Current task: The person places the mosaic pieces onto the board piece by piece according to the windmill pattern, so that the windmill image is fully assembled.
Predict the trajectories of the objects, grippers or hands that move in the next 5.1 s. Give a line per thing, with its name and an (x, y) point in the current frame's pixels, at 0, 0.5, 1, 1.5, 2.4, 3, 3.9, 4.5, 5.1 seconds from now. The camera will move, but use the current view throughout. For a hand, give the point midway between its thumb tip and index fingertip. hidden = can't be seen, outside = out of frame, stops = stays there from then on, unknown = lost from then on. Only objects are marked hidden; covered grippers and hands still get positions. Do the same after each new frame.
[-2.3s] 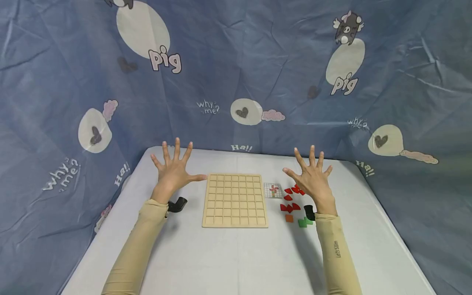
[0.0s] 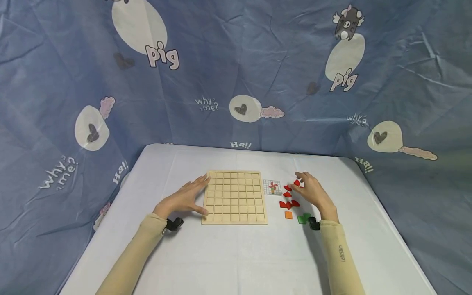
right hand: (287, 180) (286, 185) (284, 187) (282, 188) (282, 189) (283, 188) (283, 188) (282, 188) (285, 190)

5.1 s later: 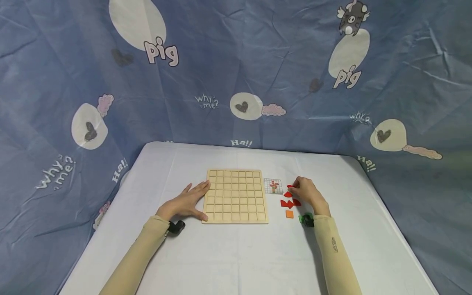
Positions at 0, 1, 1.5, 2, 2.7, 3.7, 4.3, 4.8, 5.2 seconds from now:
red quarter-circle mosaic piece: (290, 187) (291, 186) (291, 185) (292, 185) (292, 185) (290, 181) (258, 175) (241, 177) (237, 178)
right hand: (286, 189) (286, 187) (285, 187) (286, 187) (286, 187) (284, 183) (252, 176) (234, 178) (230, 180)

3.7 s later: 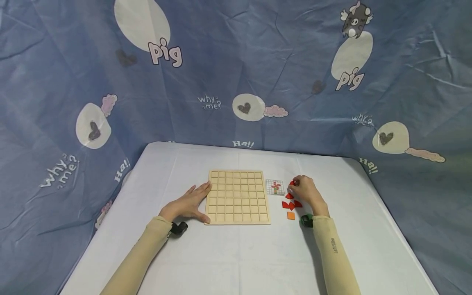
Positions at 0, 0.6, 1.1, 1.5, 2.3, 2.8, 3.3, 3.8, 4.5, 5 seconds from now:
red quarter-circle mosaic piece: (292, 183) (260, 176) (242, 178) (239, 179) stops
right hand: (285, 184) (253, 177) (236, 179) stops

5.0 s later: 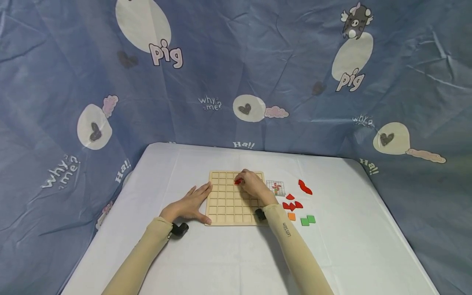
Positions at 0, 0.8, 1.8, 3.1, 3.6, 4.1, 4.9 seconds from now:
right hand: (233, 181) (252, 174) (288, 196) stops

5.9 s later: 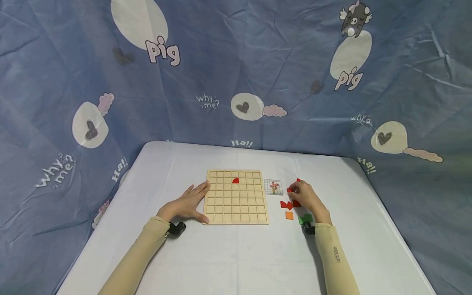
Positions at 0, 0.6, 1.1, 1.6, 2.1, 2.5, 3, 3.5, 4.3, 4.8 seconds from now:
red quarter-circle mosaic piece: (289, 190) (290, 190) (290, 191) (289, 186) (276, 179) (260, 177) (242, 182) (236, 185) stops
right hand: (284, 192) (285, 193) (285, 193) (282, 188) (270, 181) (254, 179) (238, 183) (231, 187) stops

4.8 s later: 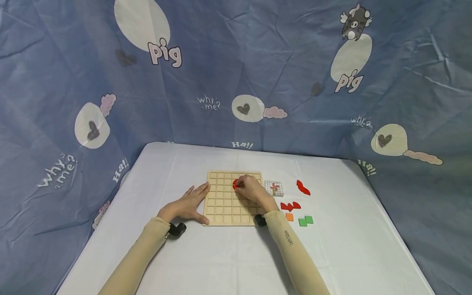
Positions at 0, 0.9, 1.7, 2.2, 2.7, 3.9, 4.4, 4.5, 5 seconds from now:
right hand: (231, 187) (230, 187) (245, 178) (271, 173) (284, 172) (303, 189) (300, 191) stops

